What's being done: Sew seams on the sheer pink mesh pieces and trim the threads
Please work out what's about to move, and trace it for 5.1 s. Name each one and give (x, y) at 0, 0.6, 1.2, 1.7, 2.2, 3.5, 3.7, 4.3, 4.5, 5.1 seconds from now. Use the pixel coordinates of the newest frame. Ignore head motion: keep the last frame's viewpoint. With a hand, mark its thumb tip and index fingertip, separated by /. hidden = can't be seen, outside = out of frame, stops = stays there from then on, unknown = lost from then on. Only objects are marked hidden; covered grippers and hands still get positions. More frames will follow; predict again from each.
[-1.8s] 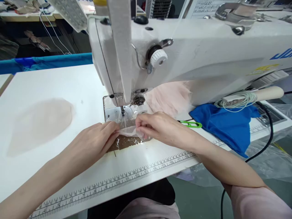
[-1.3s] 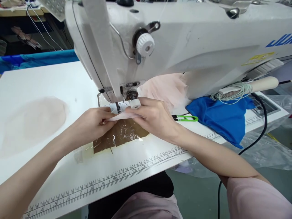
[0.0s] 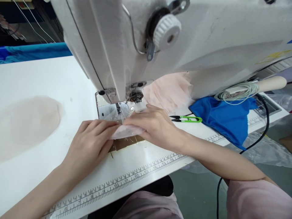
sheer pink mesh piece: (125, 129) (124, 121) (123, 119) (122, 122) (122, 132) (123, 127) (124, 126) (121, 120) (119, 120) (122, 113)
left hand: (110, 134)/(119, 126) (111, 125)/(120, 121) (120, 120)/(116, 124) (117, 123)/(114, 131) (119, 139)/(121, 142) (118, 142)/(125, 132) (117, 137)/(125, 127) (114, 126)/(123, 115) (112, 126)/(118, 119) (114, 111)/(119, 117)
right hand: (130, 122)/(126, 125) (127, 115)/(124, 116) (130, 110)/(124, 114) (127, 116)/(122, 116) (129, 127)/(129, 129) (133, 128)/(132, 132) (133, 124)/(131, 128) (130, 115)/(125, 116) (130, 118)/(126, 122) (125, 109)/(126, 109)

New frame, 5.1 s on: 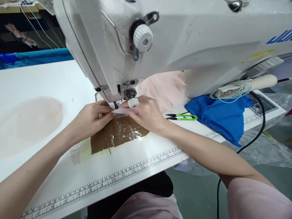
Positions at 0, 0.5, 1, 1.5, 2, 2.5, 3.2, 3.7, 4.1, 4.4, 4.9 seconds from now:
sheer pink mesh piece: (120, 111) (121, 119) (120, 117) (119, 115) (117, 114) (117, 113) (116, 111) (114, 110) (114, 124) (116, 125) (121, 124)
left hand: (112, 108)/(117, 115) (115, 126)/(121, 121) (114, 125)/(122, 119) (113, 120)/(119, 114) (112, 122)/(119, 116) (112, 120)/(119, 115) (111, 119)/(118, 114) (111, 121)/(107, 117) (104, 120)/(107, 120) (110, 121)/(119, 116) (115, 128)/(120, 116)
right hand: (122, 107)/(124, 108) (128, 120)/(125, 124) (127, 118)/(125, 122) (124, 117)/(124, 120) (125, 117)/(123, 121) (124, 115)/(124, 119) (125, 111)/(126, 115) (128, 113)/(122, 113) (129, 119)/(124, 124) (121, 120)/(122, 119) (124, 115)/(124, 113)

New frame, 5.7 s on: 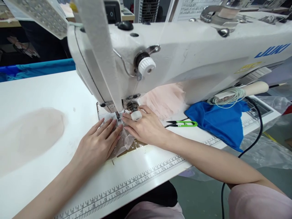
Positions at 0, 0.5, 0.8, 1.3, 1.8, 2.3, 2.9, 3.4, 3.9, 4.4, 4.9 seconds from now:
sheer pink mesh piece: (123, 134) (122, 134) (122, 131) (123, 133) (122, 133) (122, 132) (120, 126) (118, 121) (117, 120) (117, 119) (116, 118)
left hand: (119, 137)/(122, 126) (124, 151)/(122, 130) (115, 143)/(120, 136) (115, 143)/(123, 131) (115, 142)/(121, 130) (116, 142)/(122, 131) (116, 140)/(121, 131) (116, 138)/(119, 126) (117, 139)/(117, 128) (117, 136)/(116, 123) (116, 131)/(115, 119)
right hand: (125, 125)/(125, 122) (126, 129)/(124, 129) (124, 148)/(124, 131) (128, 135)/(129, 138) (126, 134)/(128, 138) (126, 131)/(126, 133) (127, 130)/(123, 131) (127, 129)/(122, 128) (130, 130)/(122, 129) (130, 125)/(120, 123) (130, 123)/(123, 121)

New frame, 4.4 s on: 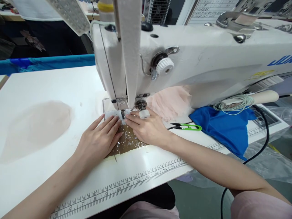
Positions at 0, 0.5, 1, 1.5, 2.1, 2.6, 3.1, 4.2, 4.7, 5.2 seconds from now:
sheer pink mesh piece: (122, 116) (122, 115) (120, 116) (114, 132) (120, 136) (121, 131) (126, 132) (127, 135) (118, 141) (114, 140)
left hand: (121, 133)/(121, 120) (121, 128)/(121, 116) (119, 127)/(116, 115) (124, 154)/(127, 150) (124, 136)/(110, 139) (121, 128)/(116, 128) (129, 143)/(121, 131) (130, 143)/(124, 137) (123, 139)/(114, 135) (120, 133)/(105, 137)
right hand: (135, 123)/(125, 121) (135, 121)/(128, 119) (136, 120)/(130, 119) (132, 133)/(122, 141) (129, 134)/(123, 137) (130, 124)/(122, 121) (135, 127)/(138, 121) (134, 129)/(133, 122) (128, 147)/(128, 154) (123, 150)/(126, 153)

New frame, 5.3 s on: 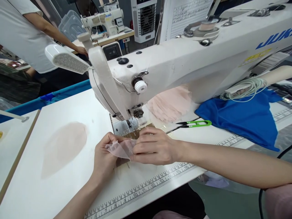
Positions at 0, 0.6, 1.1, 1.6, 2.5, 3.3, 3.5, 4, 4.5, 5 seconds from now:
sheer pink mesh piece: (122, 149) (124, 154) (122, 153) (125, 154) (127, 154) (126, 154) (126, 152) (123, 145) (133, 161) (141, 156)
left hand: (126, 141)/(114, 147) (126, 149)/(127, 148) (126, 147)/(119, 151) (124, 148)/(121, 162) (127, 147)/(123, 163) (125, 147)/(122, 162) (123, 146)/(121, 162) (116, 145)/(112, 158) (130, 146)/(126, 152) (124, 141)/(127, 144)
right hand: (132, 156)/(136, 158) (137, 167)/(138, 166) (130, 152)/(132, 150) (132, 147)/(130, 151) (133, 147)/(132, 151) (133, 146)/(133, 150) (136, 144)/(135, 149) (139, 144)/(139, 145) (132, 140)/(134, 144) (133, 133)/(145, 138)

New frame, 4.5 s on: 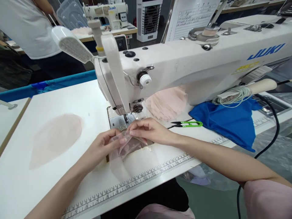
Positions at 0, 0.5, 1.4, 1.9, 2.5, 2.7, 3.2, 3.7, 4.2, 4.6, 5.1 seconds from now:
sheer pink mesh piece: (129, 153) (137, 149) (141, 159) (145, 160) (149, 159) (149, 160) (138, 154) (136, 154) (135, 154) stops
left hand: (126, 139)/(122, 145) (121, 134)/(123, 137) (131, 143)/(128, 125) (130, 143)/(129, 131) (134, 144)/(129, 142) (136, 145)/(133, 145) (125, 137)/(128, 138) (123, 138)/(125, 139) (122, 139)/(124, 142) (125, 141)/(124, 142) (125, 141)/(126, 141)
right hand: (129, 133)/(131, 138) (131, 127)/(142, 133) (130, 137)/(128, 127) (129, 143)/(133, 143) (132, 141)/(135, 139) (131, 142)/(135, 140) (132, 138)/(129, 135) (133, 139)/(129, 138) (132, 139)/(130, 137) (133, 140)/(130, 139) (133, 142)/(138, 146)

